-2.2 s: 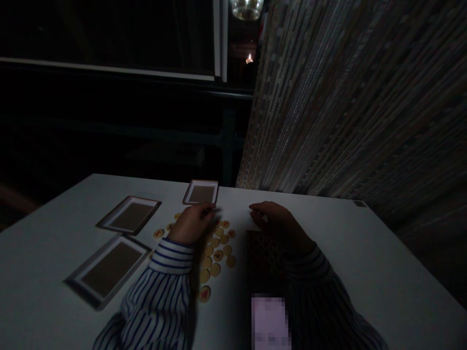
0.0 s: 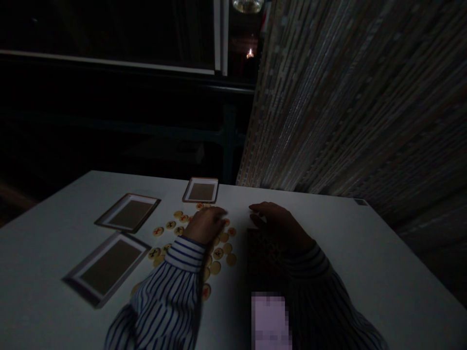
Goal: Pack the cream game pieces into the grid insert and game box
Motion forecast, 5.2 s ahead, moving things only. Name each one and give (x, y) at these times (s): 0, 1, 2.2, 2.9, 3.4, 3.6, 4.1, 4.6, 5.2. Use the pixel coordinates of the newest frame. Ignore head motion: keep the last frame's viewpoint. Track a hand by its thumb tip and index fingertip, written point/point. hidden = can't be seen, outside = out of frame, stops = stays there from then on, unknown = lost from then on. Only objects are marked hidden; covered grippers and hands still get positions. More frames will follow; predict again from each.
round cream game piece with red marking: (226, 223) (226, 220) (230, 213) (241, 213) (251, 217) (254, 220) (258, 221) (259, 222) hidden
left hand: (224, 219)/(227, 213) (227, 222)/(230, 217) (231, 214)/(233, 207) (242, 215)/(245, 201) (251, 219)/(253, 203) (255, 222)/(257, 206) (260, 224)/(261, 208) (260, 226)/(263, 209) (260, 227)/(263, 213)
right hand: (253, 216)/(249, 208) (253, 217)/(249, 209) (254, 218)/(249, 209) (256, 217)/(251, 209) (268, 221)/(261, 216) (270, 222)/(264, 222) (269, 224)/(265, 224) stops

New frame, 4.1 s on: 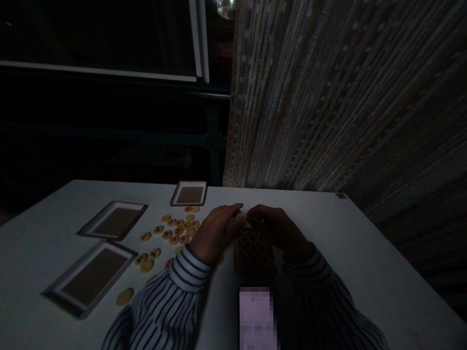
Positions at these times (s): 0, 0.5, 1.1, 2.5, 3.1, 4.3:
round cream game piece with red marking: (240, 218) (241, 218) hidden (243, 221) (246, 224) (252, 233)
left hand: (242, 221)/(244, 206) (243, 223)/(245, 207) (243, 224)/(246, 210) (242, 220)/(243, 217) (246, 222)/(247, 220) (250, 231)/(250, 225)
right hand: (251, 220)/(248, 221) (250, 220)/(248, 220) (251, 223)/(248, 221) (249, 227)/(243, 222) (252, 234)/(247, 223) (253, 237)/(249, 230)

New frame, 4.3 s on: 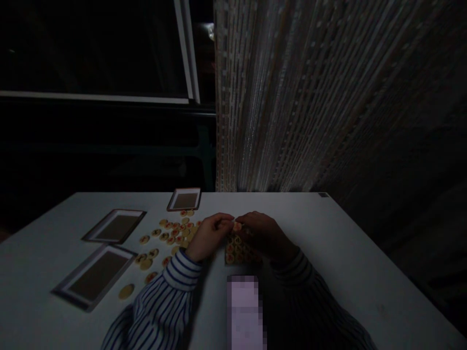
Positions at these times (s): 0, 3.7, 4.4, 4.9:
left hand: (235, 224)/(236, 220) (222, 252)/(229, 243) (223, 252)/(228, 245) (226, 255)/(230, 247)

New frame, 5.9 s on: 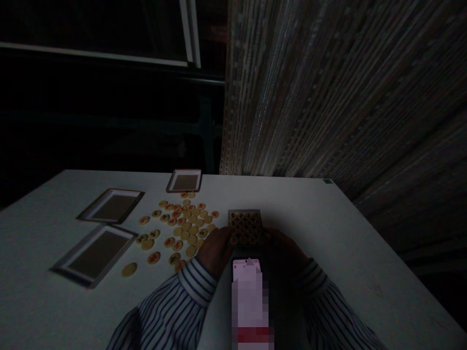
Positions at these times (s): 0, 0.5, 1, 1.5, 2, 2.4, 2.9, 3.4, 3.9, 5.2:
left hand: (230, 245)/(235, 230) (231, 243)/(235, 231) (231, 240)/(232, 228) (189, 240)/(189, 227) (172, 259)/(174, 246) (179, 273)/(179, 258) (184, 271)/(184, 255) (184, 270)/(183, 258) (184, 270)/(183, 259) (181, 269)/(178, 256)
right hand: (263, 244)/(257, 229) (264, 243)/(258, 228) (267, 239)/(265, 229) (271, 236)/(269, 229) (262, 239)/(259, 233) (223, 247)/(218, 244) (200, 267)/(198, 261) unknown

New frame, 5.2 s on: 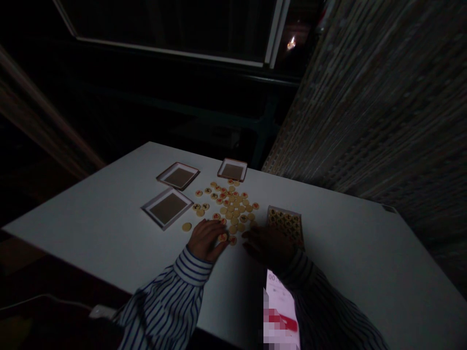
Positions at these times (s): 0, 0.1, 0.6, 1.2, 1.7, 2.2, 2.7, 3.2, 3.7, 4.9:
round cream game piece with red marking: (223, 238) (223, 237) (222, 235) (224, 234) (226, 233) (232, 231) (246, 225) (260, 223) (274, 216) hidden
left hand: (226, 241)/(225, 230) (226, 241)/(226, 231) (226, 239)/(226, 230) (228, 239)/(226, 228) (230, 239)/(226, 227) (235, 237)/(233, 226) (249, 230)/(249, 220) (262, 227)/(264, 219) (276, 221)/(277, 212) (282, 227)/(282, 221)
right hand: (246, 244)/(244, 239) (247, 244)/(244, 239) (247, 245)/(245, 238) (249, 245)/(247, 238) (250, 245)/(247, 238) (259, 239)/(256, 231) (279, 229)/(277, 229) (290, 226)/(288, 226) (303, 224)/(297, 222) (285, 225)/(281, 222)

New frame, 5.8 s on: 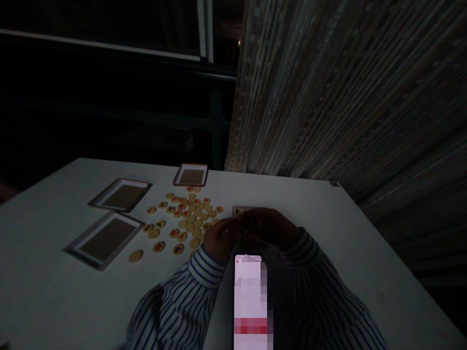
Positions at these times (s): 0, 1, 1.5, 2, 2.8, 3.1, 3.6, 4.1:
right hand: (244, 227)/(241, 223) (258, 224)/(254, 219) (256, 226)/(255, 223) (256, 225)/(257, 225) (256, 226)/(257, 227) (257, 227)/(258, 229) (258, 225)/(258, 226) (263, 227)/(260, 224)

